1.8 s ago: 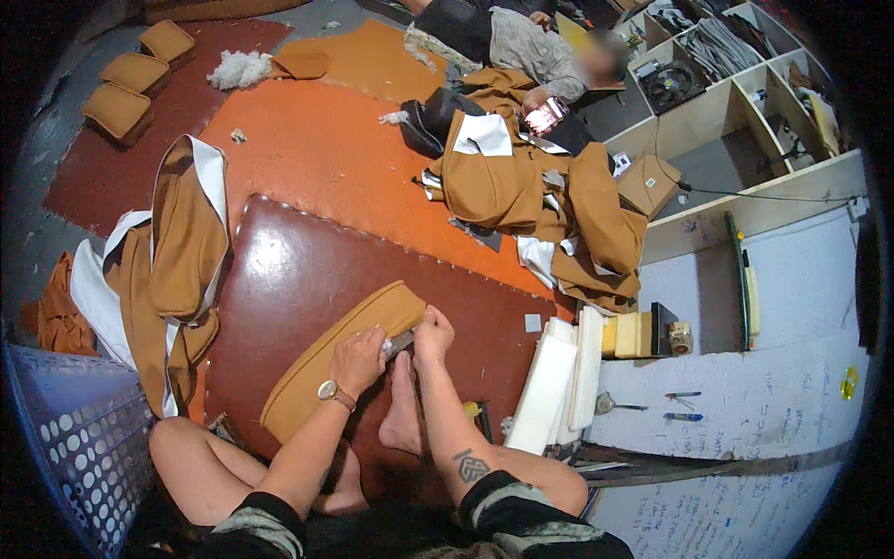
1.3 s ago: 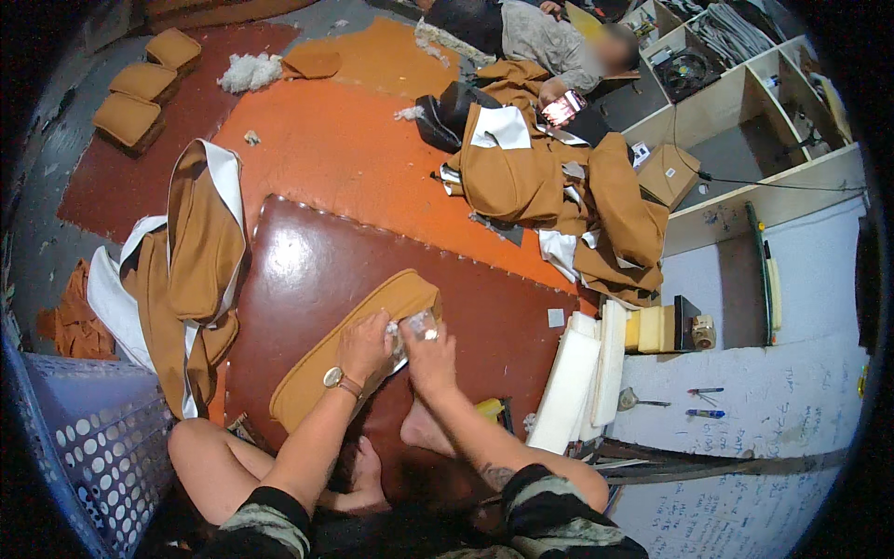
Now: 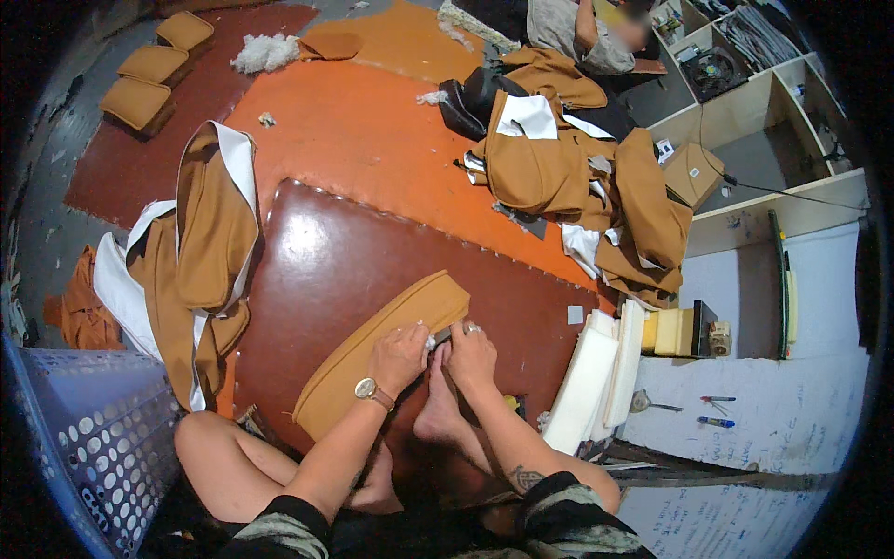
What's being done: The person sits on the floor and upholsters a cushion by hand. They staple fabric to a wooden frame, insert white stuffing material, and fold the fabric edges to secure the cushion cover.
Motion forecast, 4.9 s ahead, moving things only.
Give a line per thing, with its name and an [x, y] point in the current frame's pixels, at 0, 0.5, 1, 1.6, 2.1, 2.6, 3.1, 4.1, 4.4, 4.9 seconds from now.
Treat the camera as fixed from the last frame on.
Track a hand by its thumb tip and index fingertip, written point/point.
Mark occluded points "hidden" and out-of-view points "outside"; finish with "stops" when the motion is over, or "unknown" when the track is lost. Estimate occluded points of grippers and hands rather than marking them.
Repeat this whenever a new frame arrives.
small wad of white stuffing: [429, 341] [435, 346] [433, 344] [418, 327] [420, 325] [420, 329] [423, 329] [434, 338] [451, 351] [453, 352]
left hand: [424, 343]/[421, 335] [429, 345]/[426, 338] [428, 345]/[425, 337] [413, 331]/[411, 320] [413, 330]/[412, 317] [417, 332]/[413, 321] [416, 334]/[414, 324] [428, 341]/[425, 331] [441, 349]/[439, 342] [444, 355]/[443, 343]
right hand: [451, 339]/[454, 325] [455, 329]/[456, 322] [459, 313]/[462, 310] [444, 330]/[447, 308] [443, 324]/[458, 293] [443, 333]/[450, 302] [451, 337]/[443, 314] [458, 329]/[461, 330] [472, 321]/[475, 318] [470, 332]/[475, 326]

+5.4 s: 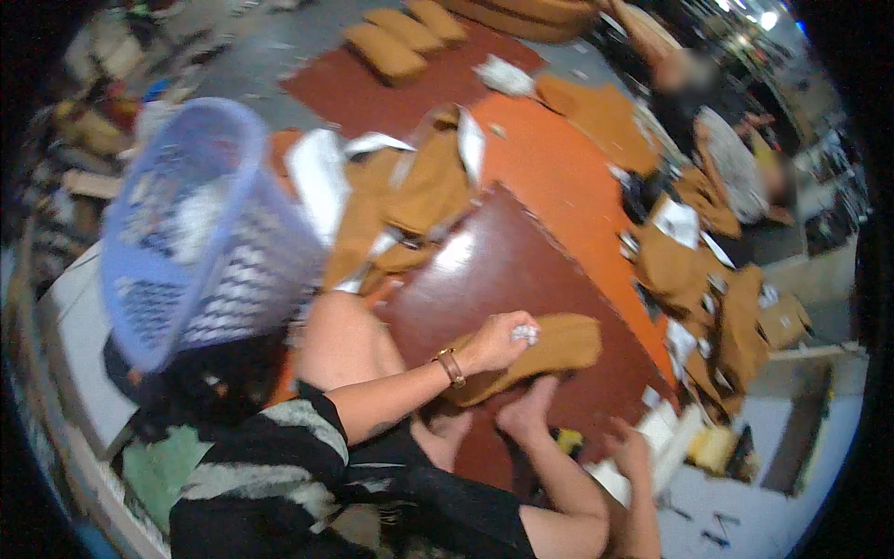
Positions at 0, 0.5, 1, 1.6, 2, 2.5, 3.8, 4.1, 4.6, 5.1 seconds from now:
tan fabric cushion with wooden base: [528, 354] [528, 354] [535, 343] [524, 313] [546, 316] [553, 309] [556, 341] [553, 344] [565, 352] [559, 354]
left hand: [523, 336]/[530, 326] [143, 241]/[118, 210] [464, 365]/[476, 306] [484, 326]/[482, 292] [507, 328]/[500, 312] [538, 362]/[540, 354] [546, 361]/[567, 323] [569, 326]/[569, 316] [574, 345]/[576, 339] [579, 344]/[571, 337]
right hand: [603, 438]/[607, 421] [615, 419]/[613, 420] [572, 402]/[576, 394] [571, 309]/[575, 306] [544, 325]/[558, 308] [586, 373]/[609, 326] [593, 370]/[607, 348] [597, 360]/[592, 349] [560, 375]/[577, 357] [548, 361]/[561, 356]

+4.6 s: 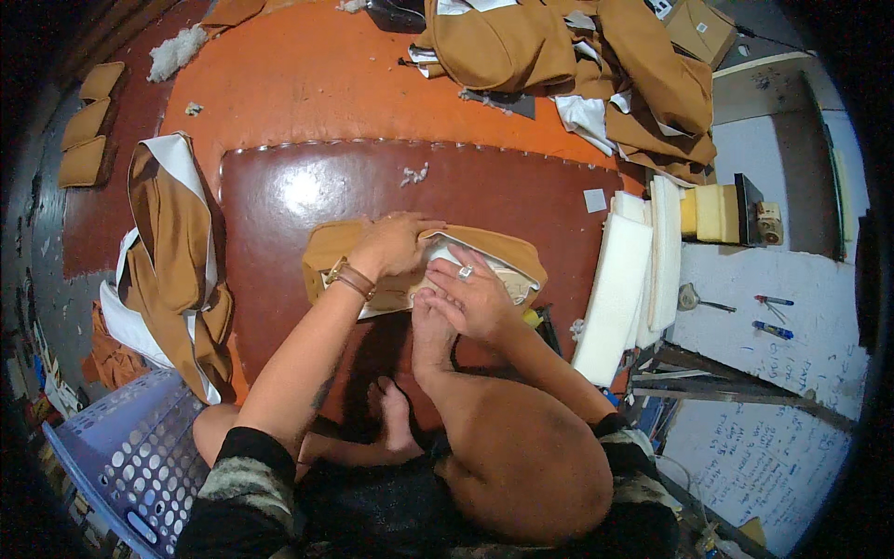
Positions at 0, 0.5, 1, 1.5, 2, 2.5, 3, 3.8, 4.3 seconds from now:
yellow pneumatic staple gun: [538, 324] [538, 324] [538, 324] [538, 324] [538, 324] [538, 324] [538, 324] [566, 340] [480, 245]
left hand: [433, 243]/[435, 227] [436, 239]/[429, 229] [430, 250]/[431, 245] [434, 265]/[441, 249] [430, 272]/[440, 246] [420, 284]/[432, 254] [424, 301]/[444, 266] [428, 277]/[451, 249] [431, 281]/[442, 260]
right hand: [433, 304]/[437, 266] [412, 292]/[434, 260] [434, 304]/[450, 268] [463, 299]/[487, 263] [459, 283]/[454, 226] [466, 283]/[452, 258] [464, 290]/[456, 269] [555, 348]/[563, 334] [494, 251]/[474, 242]

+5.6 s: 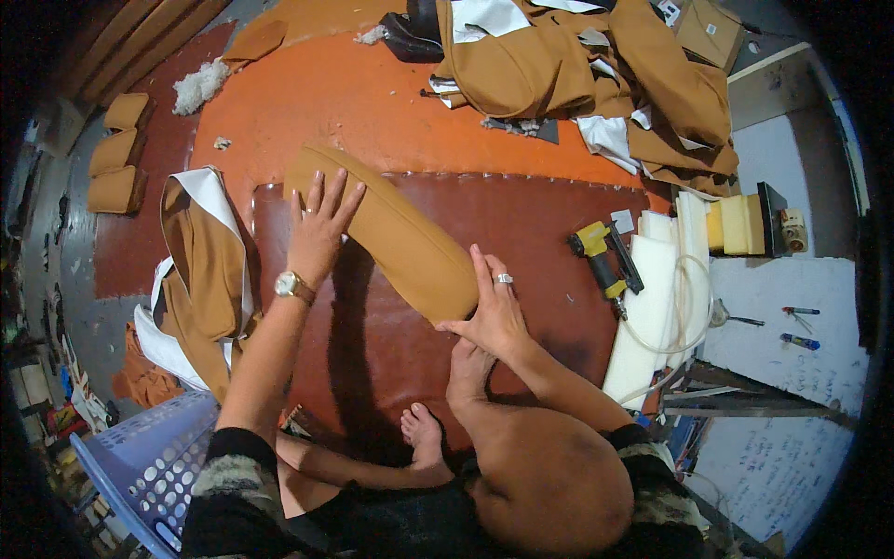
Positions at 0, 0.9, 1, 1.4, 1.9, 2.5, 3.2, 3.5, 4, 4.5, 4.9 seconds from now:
tan fabric cushion with wooden base: [386, 235] [419, 273] [418, 280] [411, 283] [411, 281] [412, 278] [405, 271] stops
yellow pneumatic staple gun: [605, 260] [605, 260] [605, 260] [605, 260] [605, 260] [601, 253] [566, 281] [527, 283] [530, 284] [504, 276] [486, 273]
left hand: [335, 221]/[355, 183] [366, 260]/[367, 202] [371, 286]/[377, 221] [441, 312]/[431, 241] [457, 301]/[468, 266] [479, 325]/[488, 283] [484, 322]/[498, 282] [486, 321]/[496, 288] [455, 279]/[462, 253] [444, 314]/[456, 276] [442, 314]/[453, 277]
right hand: [444, 328]/[469, 249] [504, 286]/[508, 231] [511, 308]/[510, 246] [502, 306]/[501, 257] [492, 298]/[480, 272] [570, 276]/[582, 253] [579, 297]/[550, 263] [546, 288]/[523, 276] [546, 282]/[543, 279] [524, 276]/[514, 271] [501, 272]/[499, 268]

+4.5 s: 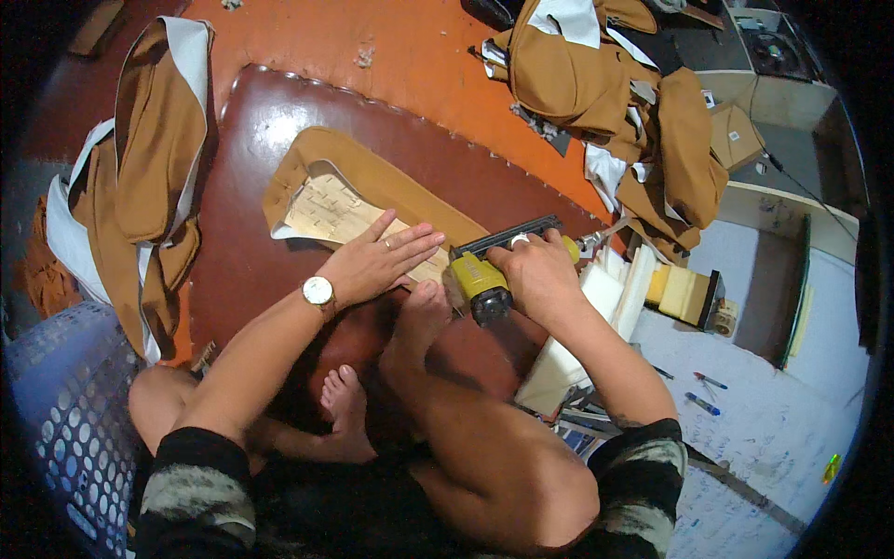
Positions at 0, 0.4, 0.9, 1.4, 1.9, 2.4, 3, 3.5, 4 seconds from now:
yellow pneumatic staple gun: [497, 266] [484, 257] [518, 247] [549, 269] [549, 269] [537, 260] [542, 303] [539, 296] [539, 221]
left hand: [409, 279]/[436, 245] [402, 277]/[430, 244] [400, 275]/[421, 245] [455, 254]/[479, 229] [460, 272]/[492, 250] [459, 309]/[490, 277] [467, 308]/[486, 281] [474, 304]/[491, 282] [252, 147]/[251, 137]
right hand: [512, 272]/[501, 262] [496, 260]/[491, 255] [518, 262]/[516, 235] [493, 286]/[499, 251] [487, 289]/[492, 266] [524, 288]/[551, 262] [542, 327]/[542, 283] [547, 310]/[534, 284] [502, 248]/[516, 223]

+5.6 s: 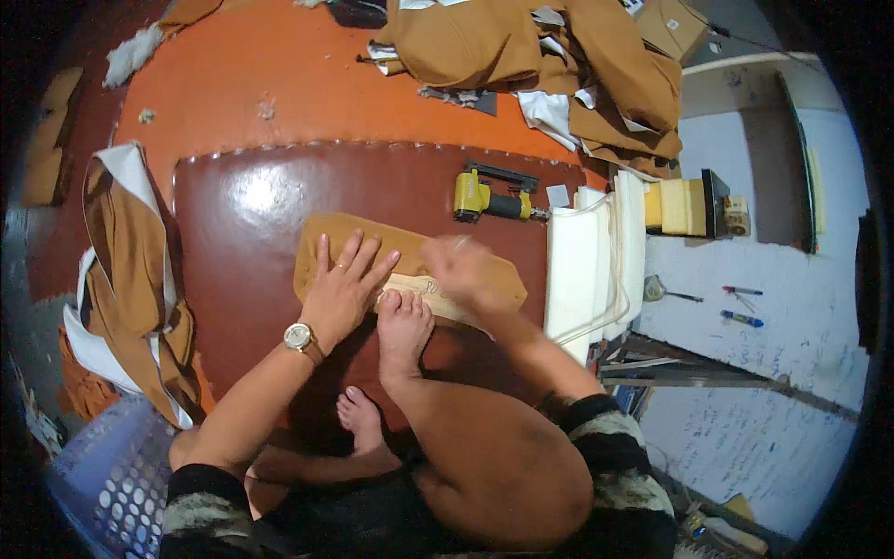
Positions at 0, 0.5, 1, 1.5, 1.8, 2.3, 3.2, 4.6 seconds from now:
tan fabric cushion with wooden base: [408, 275] [400, 273] [390, 269] [392, 268] [381, 270] [388, 269] [390, 271] [318, 274]
yellow pneumatic staple gun: [494, 196] [485, 191] [451, 254] [409, 243] [424, 253] [414, 248] [357, 232] [506, 174]
left hand: [374, 284]/[393, 255] [385, 291]/[400, 263] [386, 288]/[401, 262] [382, 292]/[384, 283] [326, 237]/[329, 259] [332, 236]/[319, 245] [329, 249]/[312, 211] [328, 295]/[325, 237]
right hand: [436, 254]/[435, 234] [502, 212]/[492, 172] [474, 246]/[462, 241] [432, 236]/[429, 231] [451, 251]/[427, 237] [435, 242]/[419, 234] [385, 230]/[370, 217] [433, 277]/[444, 231]

